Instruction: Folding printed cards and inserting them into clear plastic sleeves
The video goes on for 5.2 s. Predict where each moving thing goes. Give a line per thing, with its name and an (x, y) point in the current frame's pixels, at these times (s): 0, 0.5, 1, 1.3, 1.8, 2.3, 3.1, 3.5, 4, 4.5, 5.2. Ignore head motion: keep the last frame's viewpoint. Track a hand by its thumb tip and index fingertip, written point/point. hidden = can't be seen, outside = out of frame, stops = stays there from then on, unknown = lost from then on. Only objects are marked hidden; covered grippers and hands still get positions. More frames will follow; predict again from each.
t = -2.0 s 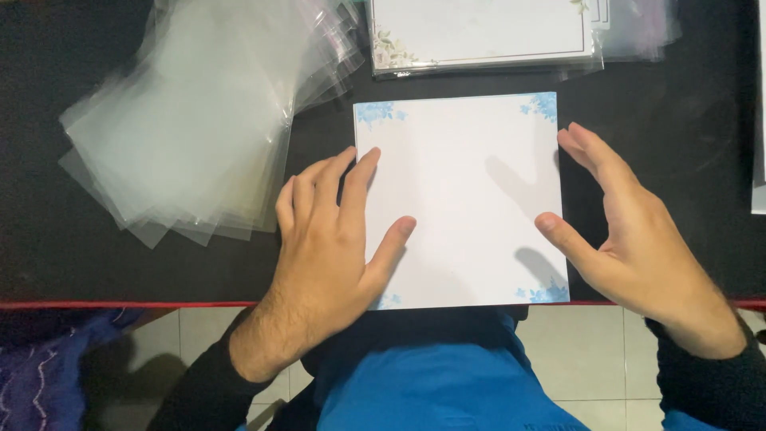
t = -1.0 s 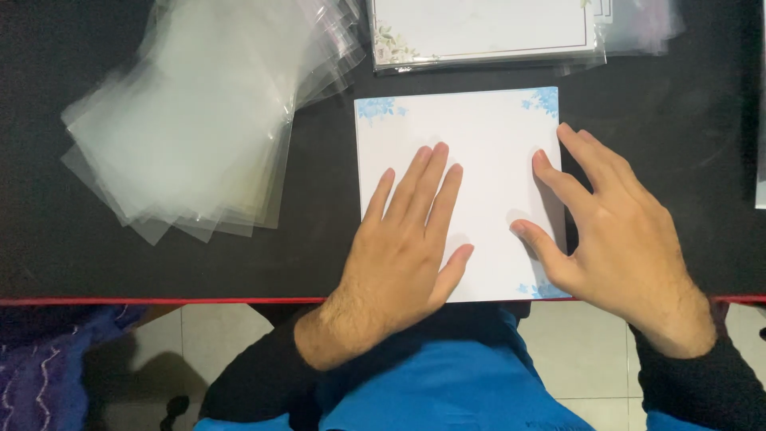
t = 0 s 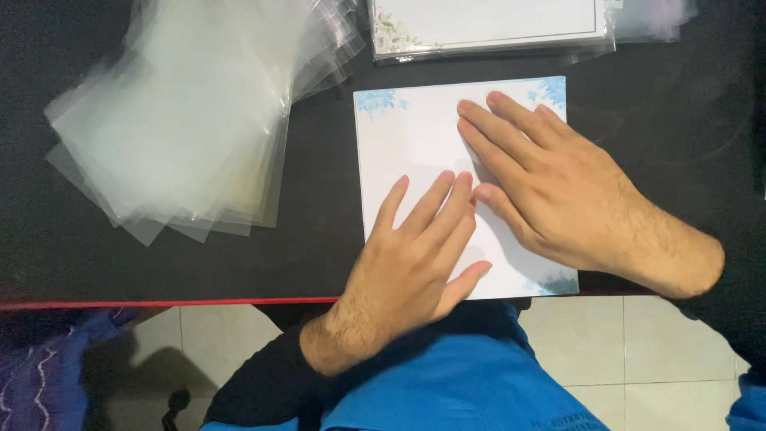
folded invitation card with green floral print: (486, 17) (486, 17) (486, 17) (486, 17) (486, 17) (486, 17) (495, 5) (505, 2) stops
clear plastic sleeve: (492, 23) (492, 23) (492, 23) (492, 23) (492, 23) (492, 23) (497, 11) (511, 8) stops
left hand: (487, 264)/(470, 203) (478, 261)/(460, 267) (466, 254)/(460, 268) (465, 265)/(456, 288) (491, 287)/(485, 267) (496, 287)/(488, 259) (494, 291)/(493, 258) (491, 290)/(490, 257) (479, 292)/(486, 259) (425, 264)/(391, 141) (427, 273)/(391, 147)
right hand: (477, 196)/(459, 125) (463, 194)/(459, 108) (452, 120)/(445, 31) (446, 96)/(443, 10) (467, 94)/(470, 75) (466, 95)/(465, 82) (506, 39)/(490, 65) (481, 79)/(491, 66) (418, 195)/(445, 178) (425, 203)/(402, 146) (495, 277)/(466, 159)

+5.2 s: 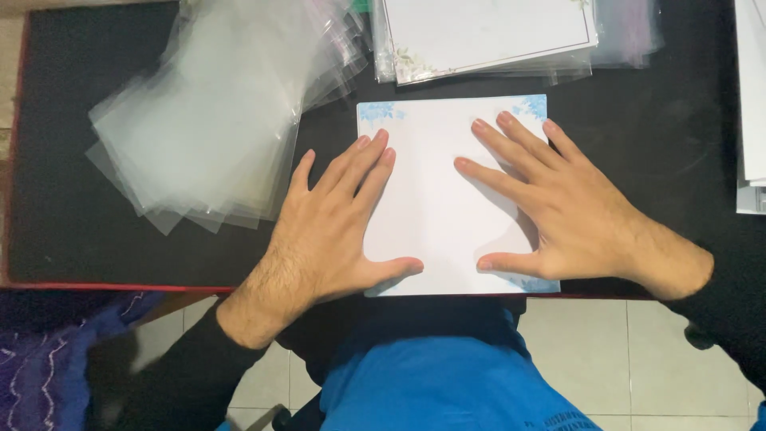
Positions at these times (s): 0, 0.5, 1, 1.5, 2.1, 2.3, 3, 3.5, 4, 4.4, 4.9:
folded invitation card with green floral print: (491, 29) (491, 29) (504, 6) (400, 90) (363, 155) (366, 140) (387, 117) (413, 115) (408, 103) (431, 116) (518, 68)
clear plastic sleeve: (497, 35) (497, 35) (509, 9) (429, 96) (402, 162) (399, 151) (412, 129) (440, 139) (441, 133) (433, 134) (406, 141)
left hand: (420, 267)/(389, 150) (440, 148)/(437, 86) (401, 44)/(421, 78) (297, 43)/(304, 54) (294, 110)/(303, 120) (293, 102)/(300, 111) (314, 94)/(325, 102) (332, 102)/(343, 110) (333, 99)/(346, 104) (326, 104)/(341, 110) (317, 115)/(332, 114)
right hand: (481, 271)/(456, 162) (481, 272)/(450, 189) (480, 269)/(452, 189) (584, 88)/(593, 19) (547, 131)/(541, 129) (534, 137)/(526, 111) (530, 124)/(523, 105) (537, 145)/(535, 120) (539, 133)/(528, 118) (558, 132)/(557, 117) unknown

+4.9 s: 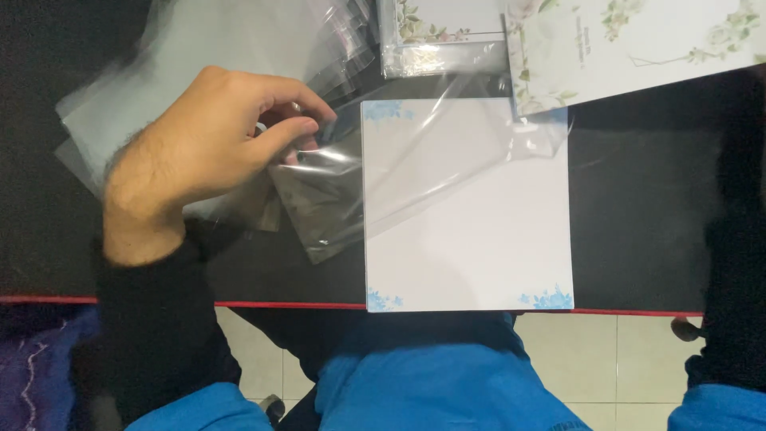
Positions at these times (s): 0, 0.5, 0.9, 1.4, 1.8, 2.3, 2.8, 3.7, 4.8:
folded invitation card with green floral print: (587, 90) (680, 44) stops
clear plastic sleeve: (413, 162) (416, 178) (428, 176) (441, 181) (445, 210) (447, 218) (443, 210) (443, 212) (436, 221)
left hand: (313, 127)/(329, 123) (319, 137)/(335, 127) (322, 125)/(332, 113) (372, 200)/(399, 142) (350, 213)/(362, 138) (335, 223)/(397, 191) (381, 263)/(393, 189) (383, 272)/(392, 191) (370, 272)/(386, 196)

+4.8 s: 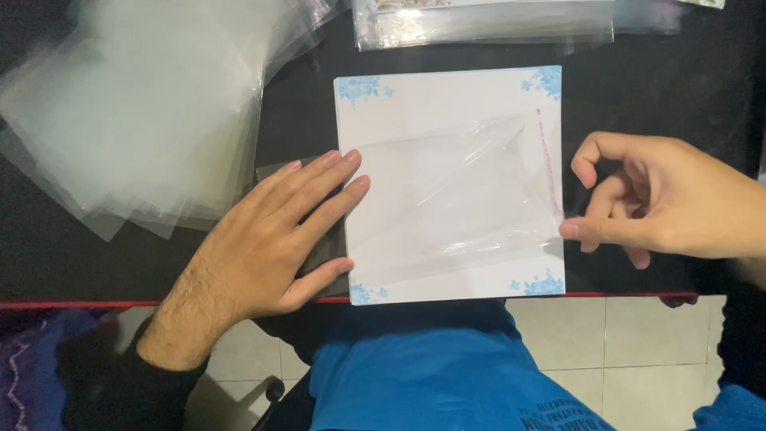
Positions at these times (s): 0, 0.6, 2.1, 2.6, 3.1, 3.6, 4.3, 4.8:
left hand: (351, 264)/(364, 182) (347, 265)/(360, 183) (348, 293)/(354, 178) (346, 294)/(343, 169) (345, 295)/(335, 165) (343, 295)/(335, 166) (344, 297)/(337, 169) (367, 280)/(353, 183)
right hand: (560, 229)/(592, 198) (537, 233)/(529, 128) (502, 243)/(460, 180) (502, 247)/(468, 169) (499, 249)/(468, 164) (499, 251)/(464, 166) (499, 259)/(469, 166) (496, 259)/(468, 167)

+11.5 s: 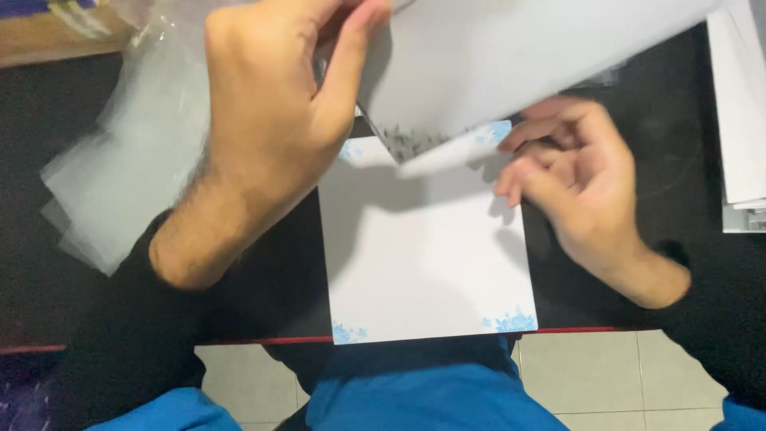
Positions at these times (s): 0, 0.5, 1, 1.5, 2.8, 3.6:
folded invitation card with green floral print: (515, 54) (499, 182) (469, 203) (455, 237) (430, 294) (429, 259)
left hand: (374, 4)/(385, 7) (357, 202)/(385, 177) (382, 250)/(415, 228) (391, 288)/(433, 241) (426, 292)/(408, 219) (366, 248)/(320, 175)
right hand: (517, 166)/(529, 118) (571, 228)/(538, 150) (495, 200)/(489, 142) (492, 228)/(475, 212) (401, 362)/(437, 157) (488, 236)/(495, 166)

